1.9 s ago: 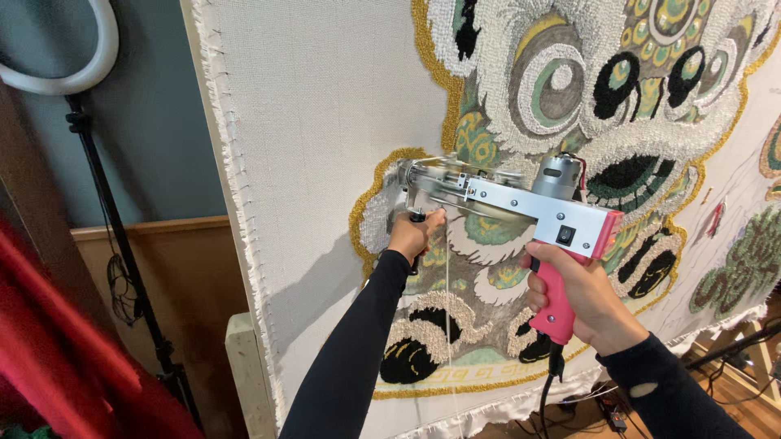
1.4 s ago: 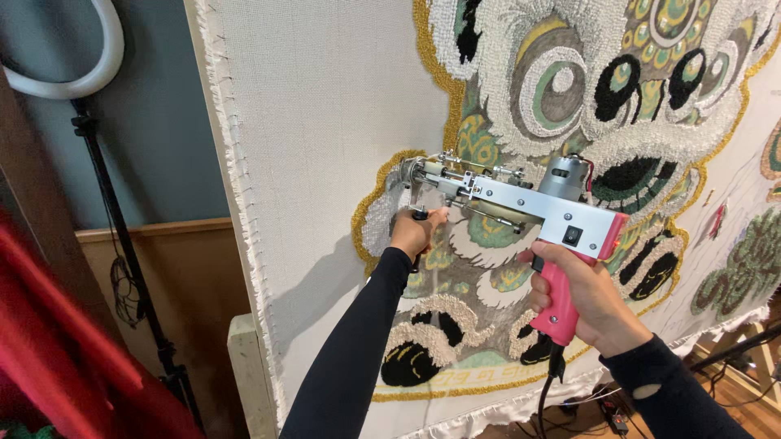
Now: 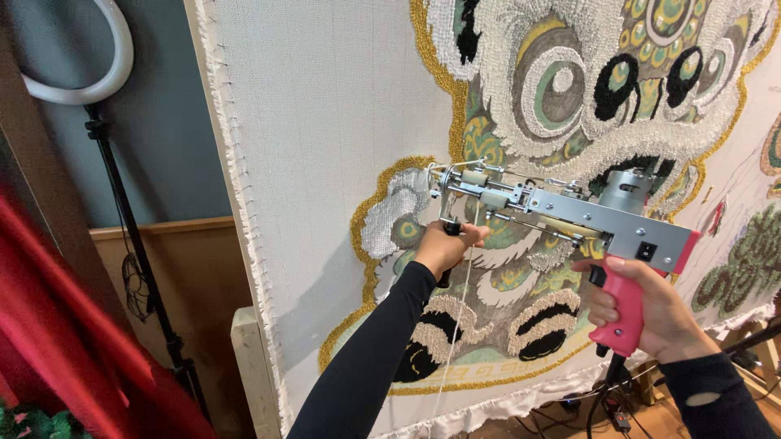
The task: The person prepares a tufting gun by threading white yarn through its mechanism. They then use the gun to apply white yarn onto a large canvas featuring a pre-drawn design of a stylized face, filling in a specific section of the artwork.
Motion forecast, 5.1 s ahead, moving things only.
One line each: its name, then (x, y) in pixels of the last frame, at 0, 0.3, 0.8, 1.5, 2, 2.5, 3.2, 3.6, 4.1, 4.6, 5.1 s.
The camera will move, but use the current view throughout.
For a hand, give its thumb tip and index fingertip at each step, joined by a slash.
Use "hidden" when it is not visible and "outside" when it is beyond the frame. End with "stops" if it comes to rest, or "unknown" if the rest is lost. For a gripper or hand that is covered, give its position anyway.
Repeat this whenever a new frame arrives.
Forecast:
silver tufting gun with pink handle: (586, 217) (575, 215) (567, 206) (541, 191) (523, 192) (517, 193) (505, 190) (504, 190) (507, 191) (508, 194) (527, 183)
left hand: (481, 231)/(475, 241) (473, 229)/(470, 234) (465, 231)/(462, 237) (454, 218)/(442, 231) (431, 208)/(418, 223) (426, 207)/(415, 218) (428, 202)/(420, 218) (427, 201)/(420, 220) (428, 201)/(422, 217) (429, 201)/(423, 213) (440, 202)/(441, 198)
right hand: (614, 262)/(575, 269) (601, 260)/(564, 269) (589, 251)/(556, 261) (555, 233)/(539, 246) (533, 235)/(547, 233) (527, 241)/(535, 208) (541, 240)/(548, 203) (549, 236)/(550, 197) (554, 233)/(549, 193) (562, 233)/(553, 185) (569, 224)/(566, 181)

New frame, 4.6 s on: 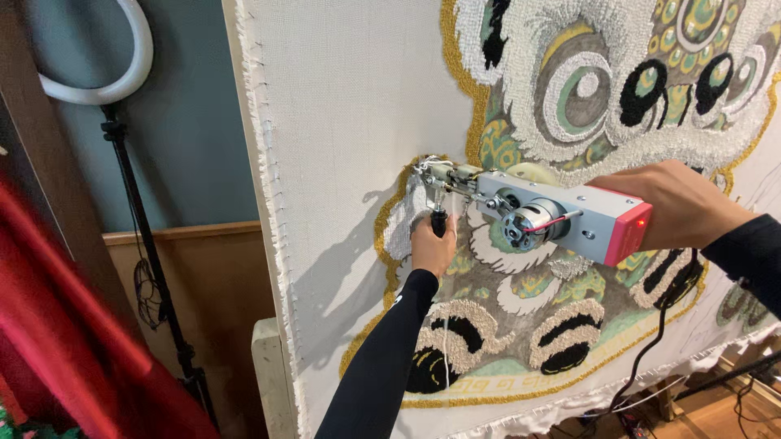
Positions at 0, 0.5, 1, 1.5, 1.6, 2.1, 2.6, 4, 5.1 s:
silver tufting gun with pink handle: (537, 207) (557, 196) (653, 182) (636, 200) (630, 202) (606, 201) (595, 196) (551, 199) (524, 199)
left hand: (454, 217)/(447, 229) (466, 218)/(466, 214) (527, 216)/(529, 233) (517, 231)/(517, 238) (512, 237)/(506, 245) (490, 234)/(496, 242) (481, 229)/(481, 237) (465, 220)/(449, 229) (445, 212)/(440, 225)
right hand: (599, 245)/(587, 197) (606, 236)/(600, 193) (681, 227)/(683, 236) (663, 242)/(632, 233) (658, 244)/(627, 235) (632, 240)/(606, 236) (615, 238)/(596, 238) (565, 241)/(574, 247) (545, 251)/(550, 222)

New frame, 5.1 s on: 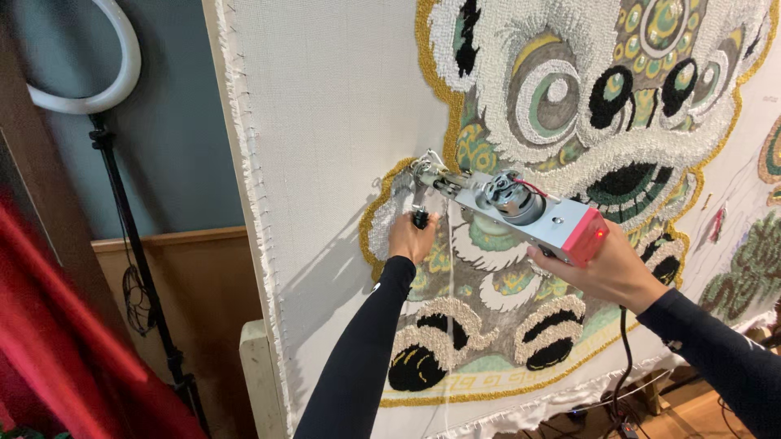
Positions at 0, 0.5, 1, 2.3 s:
silver tufting gun with pink handle: (512, 206) (510, 211) (507, 214) (610, 199)
left hand: (435, 218)/(429, 230) (433, 217)/(428, 228) (433, 216)/(427, 226) (494, 229)/(494, 234)
right hand: (533, 259)/(538, 229) (537, 262)/(541, 243) (541, 260)/(544, 234) (631, 243)/(605, 230)

